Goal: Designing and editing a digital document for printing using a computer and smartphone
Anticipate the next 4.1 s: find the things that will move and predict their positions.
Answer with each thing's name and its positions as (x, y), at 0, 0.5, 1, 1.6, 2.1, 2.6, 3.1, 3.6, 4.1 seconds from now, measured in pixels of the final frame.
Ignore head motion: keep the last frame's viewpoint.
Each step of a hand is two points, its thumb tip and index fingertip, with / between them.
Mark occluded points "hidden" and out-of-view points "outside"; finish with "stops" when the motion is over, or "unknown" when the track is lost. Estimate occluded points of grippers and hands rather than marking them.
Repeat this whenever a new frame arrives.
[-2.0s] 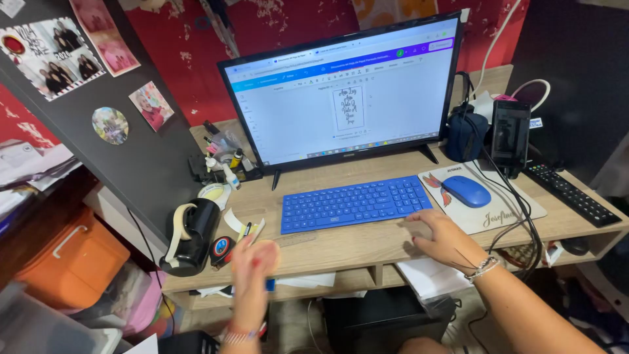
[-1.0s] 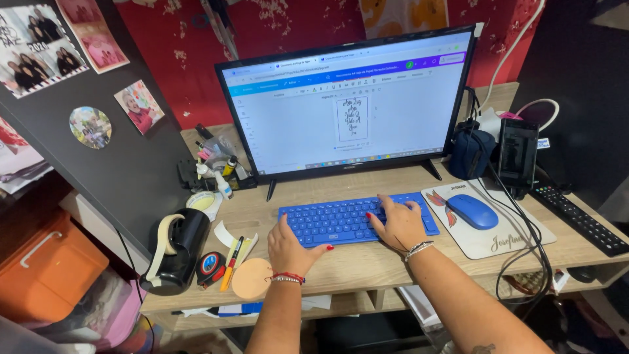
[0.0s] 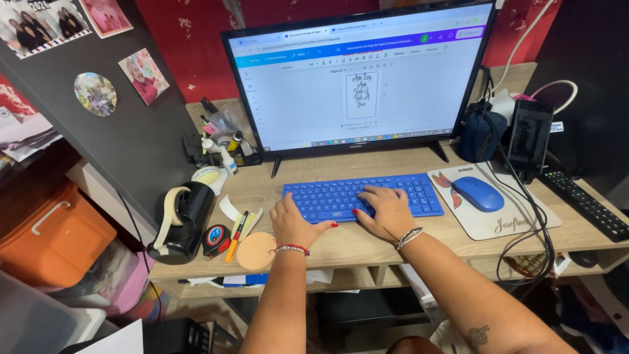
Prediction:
left hand: (331, 225)/(289, 192) (333, 225)/(290, 193) (332, 224)/(290, 193) (335, 222)/(295, 199) (335, 222)/(297, 199) (340, 224)/(317, 197) (339, 224)/(313, 197) stops
right hand: (358, 210)/(359, 196) (344, 209)/(351, 194) (361, 196)/(378, 185) (344, 212)/(350, 195) (344, 213)/(351, 194) (344, 213)/(353, 193) (346, 207)/(354, 191) (357, 203)/(365, 193) (385, 200)/(377, 183)

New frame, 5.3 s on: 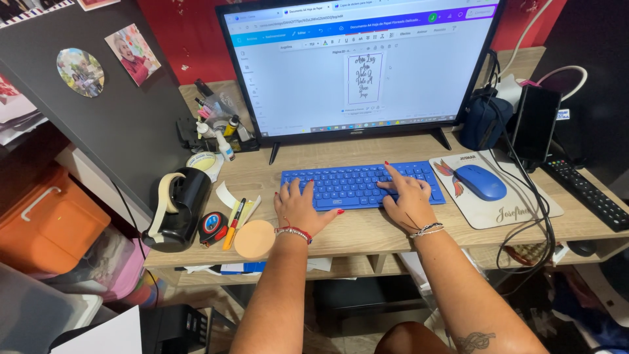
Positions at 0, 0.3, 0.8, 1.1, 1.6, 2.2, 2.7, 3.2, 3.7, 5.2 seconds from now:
left hand: (338, 211)/(311, 184) (338, 211)/(310, 183) (339, 210)/(311, 184) (339, 211)/(312, 182) (326, 202)/(310, 180) stops
right hand: (390, 199)/(386, 166) (388, 197)/(384, 167) (387, 197)/(382, 172) (387, 197)/(380, 172) (385, 193)/(386, 171) (390, 191)/(385, 180) (401, 178)/(398, 164) (514, 152)/(533, 138) (516, 137)/(532, 133) (455, 184)/(461, 171)

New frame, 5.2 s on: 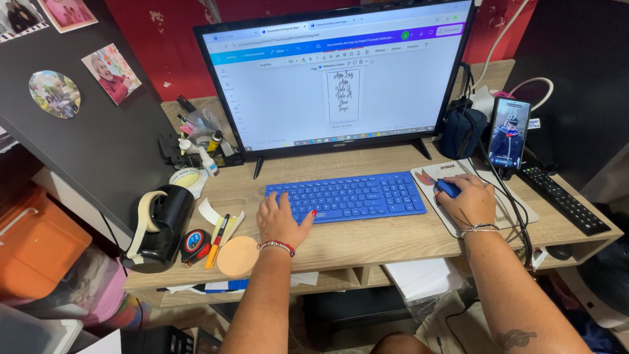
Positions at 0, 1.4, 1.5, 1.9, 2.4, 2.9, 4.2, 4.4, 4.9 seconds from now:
right hand: (438, 194)/(443, 181) (440, 194)/(444, 180) (438, 193)/(445, 180) (387, 217)/(384, 195) (373, 214)/(375, 191) (393, 195)/(397, 182) (445, 192)/(445, 181) stops

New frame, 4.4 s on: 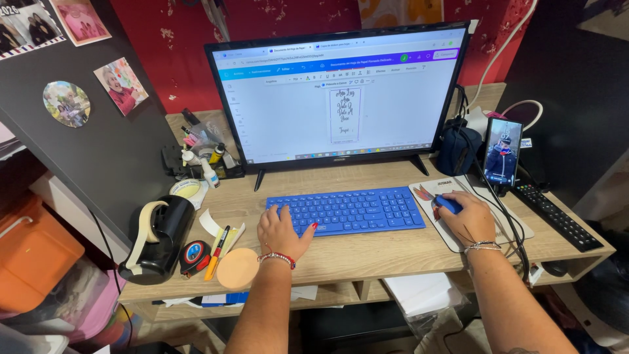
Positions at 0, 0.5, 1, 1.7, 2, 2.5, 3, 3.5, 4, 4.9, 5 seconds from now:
right hand: (441, 207)/(442, 196) (443, 206)/(442, 196) (442, 206)/(443, 195) (491, 168)/(517, 149) (485, 171)/(508, 153) (483, 177)/(511, 153) (490, 173)/(510, 154) (494, 171)/(512, 153) (499, 173)/(508, 160) (517, 178)/(507, 170) (517, 181)/(504, 175)

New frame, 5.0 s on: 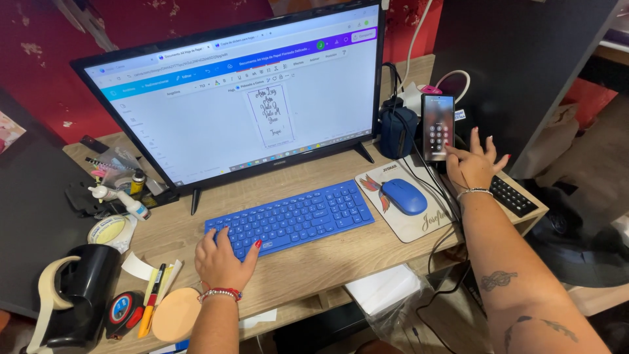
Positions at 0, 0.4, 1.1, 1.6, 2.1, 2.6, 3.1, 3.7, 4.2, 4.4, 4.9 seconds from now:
right hand: (454, 155)/(442, 149) (460, 154)/(450, 143) (459, 154)/(450, 141) (461, 154)/(452, 141) (461, 153)/(453, 140) (461, 153)/(453, 141) (462, 153)/(454, 142) (463, 152)/(454, 140) (327, 223)/(319, 200) (295, 239)/(291, 208) (287, 246)/(282, 233)

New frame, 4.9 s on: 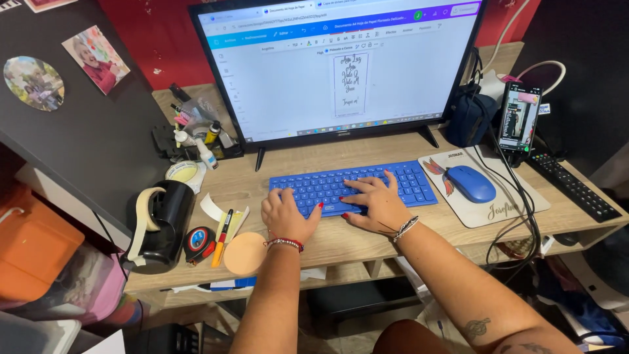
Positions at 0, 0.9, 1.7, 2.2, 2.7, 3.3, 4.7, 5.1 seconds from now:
right hand: (347, 215)/(343, 202) (368, 190)/(369, 180) (403, 178)/(389, 174) (455, 179)/(459, 167) (450, 182)/(454, 168) (449, 181)/(452, 168) (342, 207)/(340, 194) (342, 204)/(342, 186)

